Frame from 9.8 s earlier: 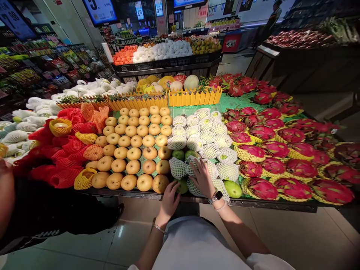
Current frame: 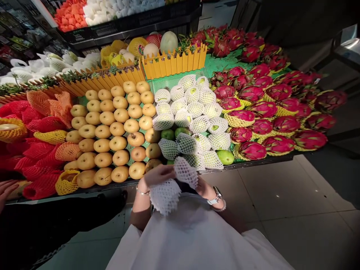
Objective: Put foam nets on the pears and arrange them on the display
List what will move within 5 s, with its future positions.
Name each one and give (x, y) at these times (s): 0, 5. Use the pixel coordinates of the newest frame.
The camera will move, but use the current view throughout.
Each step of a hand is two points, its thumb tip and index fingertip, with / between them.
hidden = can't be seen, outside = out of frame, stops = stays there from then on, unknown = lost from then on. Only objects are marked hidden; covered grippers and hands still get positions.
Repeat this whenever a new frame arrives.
green pear: (170, 163) (178, 177)

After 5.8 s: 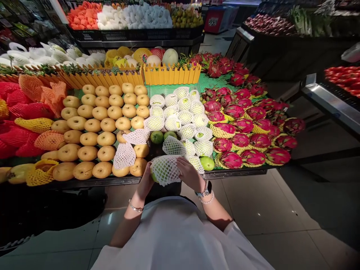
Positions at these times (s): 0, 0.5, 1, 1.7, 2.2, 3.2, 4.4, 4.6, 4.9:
green pear: (159, 170) (163, 168) (168, 168) (171, 166) (161, 167) (149, 147) (152, 147) stops
white foam net: (167, 170) (169, 168) (176, 170) (177, 168) (164, 168) (148, 147) (151, 147) stops
white foam net: (137, 137) (137, 137) (137, 137) (137, 137) (137, 137) (137, 137) (147, 161) (146, 166) (145, 160)
right hand: (178, 172)/(169, 165) (179, 172)/(170, 165) (173, 175)/(174, 163) (167, 177)/(180, 164) unknown

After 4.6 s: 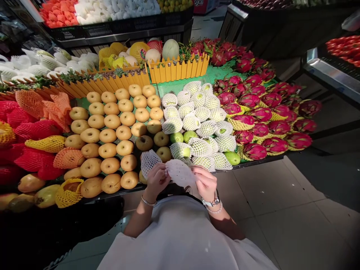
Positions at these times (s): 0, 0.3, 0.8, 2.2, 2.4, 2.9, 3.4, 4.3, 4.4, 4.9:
green pear: (191, 137) (191, 137) (191, 137) (191, 137) (188, 137) (188, 137) (201, 129) (195, 153) (196, 151) (184, 165)
white foam net: (181, 173) (175, 166) (182, 172) (161, 156) (153, 145) (167, 150) (169, 153) (175, 157) (176, 159) (173, 162)
left hand: (166, 172)/(165, 179) (163, 170)/(163, 175) (169, 178)/(170, 179) (159, 164)/(161, 165) (156, 162)/(156, 164) (159, 158)/(161, 163) unknown
right hand: (195, 174)/(187, 179) (191, 173)/(183, 172) (189, 177)/(191, 182) (191, 134)/(193, 129) (185, 137)/(191, 132) (185, 138)/(193, 131) (207, 128)/(206, 122) (208, 156)/(197, 143) (208, 156)/(200, 143) (186, 172)/(184, 153)

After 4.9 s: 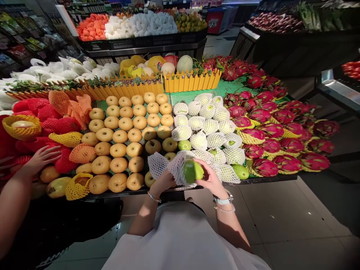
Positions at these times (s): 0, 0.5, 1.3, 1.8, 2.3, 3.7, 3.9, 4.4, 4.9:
green pear: (192, 171) (185, 168) (181, 171) (183, 173) (187, 171) (182, 167) (191, 150) (182, 94) (181, 98)
white foam net: (180, 167) (179, 170) (180, 173) (183, 175) (187, 172) (182, 169) (191, 151) (182, 94) (181, 98)
left hand: (180, 176)/(186, 170) (186, 181)/(191, 170) (169, 165)/(171, 162) (169, 167)/(168, 168) (175, 177)/(181, 161) (187, 177)/(175, 156) (187, 179)/(178, 153) (146, 169)/(144, 160) (155, 159)/(156, 159)
right hand: (194, 178)/(194, 159) (193, 166)/(190, 159) (196, 162)/(188, 153) unknown

